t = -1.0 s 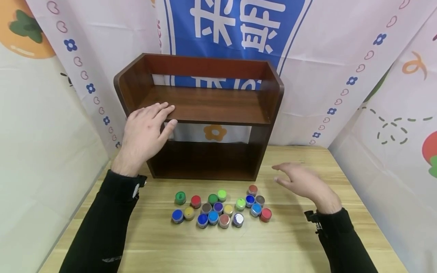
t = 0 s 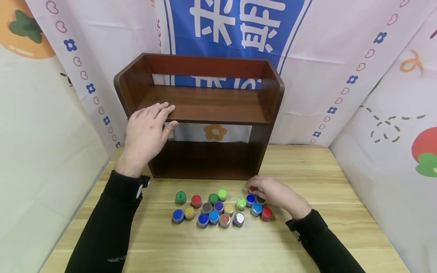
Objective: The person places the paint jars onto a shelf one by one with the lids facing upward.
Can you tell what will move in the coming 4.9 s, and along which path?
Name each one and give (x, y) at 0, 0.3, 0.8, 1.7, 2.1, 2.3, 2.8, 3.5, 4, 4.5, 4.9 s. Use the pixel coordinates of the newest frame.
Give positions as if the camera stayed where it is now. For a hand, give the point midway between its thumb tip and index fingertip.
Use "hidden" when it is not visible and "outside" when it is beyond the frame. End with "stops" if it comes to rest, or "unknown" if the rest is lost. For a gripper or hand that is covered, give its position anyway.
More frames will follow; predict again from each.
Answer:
red-brown lidded paint jar: (253, 190) (253, 189) (254, 188) (258, 174) (262, 165) (263, 164) (263, 149) (258, 110) (253, 108) stops
right hand: (243, 191) (243, 191) (244, 190) (251, 172) (257, 163) (257, 163) (258, 146) (250, 108) (244, 104) (244, 105) (240, 104)

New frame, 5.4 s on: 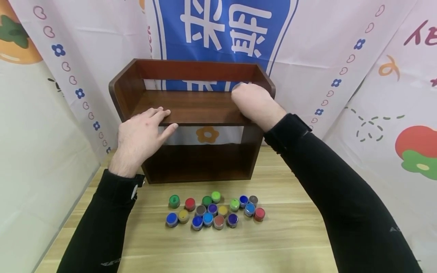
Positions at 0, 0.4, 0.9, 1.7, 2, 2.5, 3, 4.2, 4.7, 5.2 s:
right hand: (234, 103) (237, 103) (233, 102) (232, 128) (232, 140) (227, 158) (218, 173) (207, 198) (206, 197) (207, 195)

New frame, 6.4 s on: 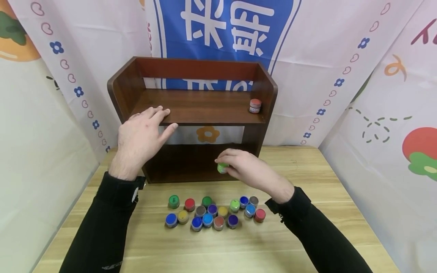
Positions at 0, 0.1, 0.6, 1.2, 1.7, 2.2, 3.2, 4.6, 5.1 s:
lime green paint jar: (223, 168) (223, 165) (224, 153) (227, 135) (230, 119) (233, 109) (240, 104) stops
right hand: (213, 167) (214, 164) (215, 151) (220, 133) (221, 117) (225, 107) (233, 101) (226, 116) (223, 135)

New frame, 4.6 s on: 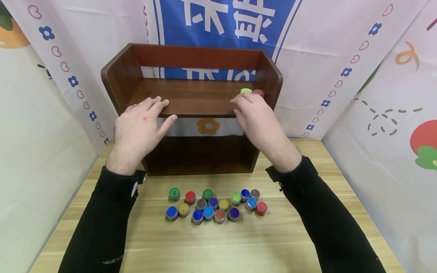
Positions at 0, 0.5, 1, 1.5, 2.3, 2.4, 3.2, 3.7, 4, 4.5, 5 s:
lime green paint jar: (236, 199) (236, 199) (236, 199) (236, 199) (236, 199) (236, 199) (234, 199) (231, 195) (229, 195) (230, 192) (230, 183)
right hand: (227, 108) (224, 129) (218, 150) (217, 165) (222, 188) (223, 190) (226, 200) (222, 196) (220, 194) (221, 191) (221, 184)

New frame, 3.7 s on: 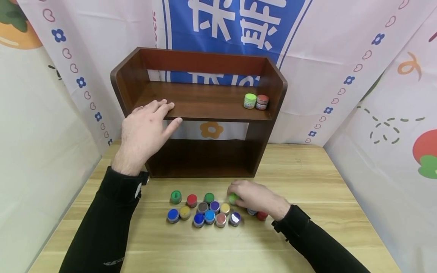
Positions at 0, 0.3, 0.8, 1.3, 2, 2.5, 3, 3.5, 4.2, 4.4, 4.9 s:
lime green paint jar: (234, 199) (232, 198) (233, 195) (233, 186) (232, 174) (234, 166) (233, 157) (233, 148) (233, 131) (233, 126) (234, 115)
right hand: (225, 199) (222, 197) (223, 195) (224, 187) (224, 175) (225, 165) (226, 157) (226, 148) (226, 131) (226, 125) (225, 114)

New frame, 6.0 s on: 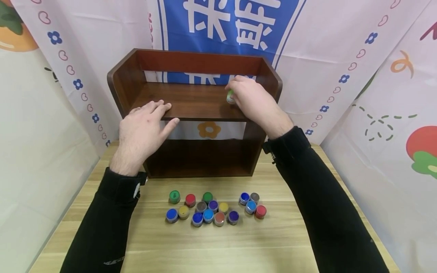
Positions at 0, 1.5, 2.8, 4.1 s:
right hand: (223, 93) (227, 95) (227, 134) (230, 169)

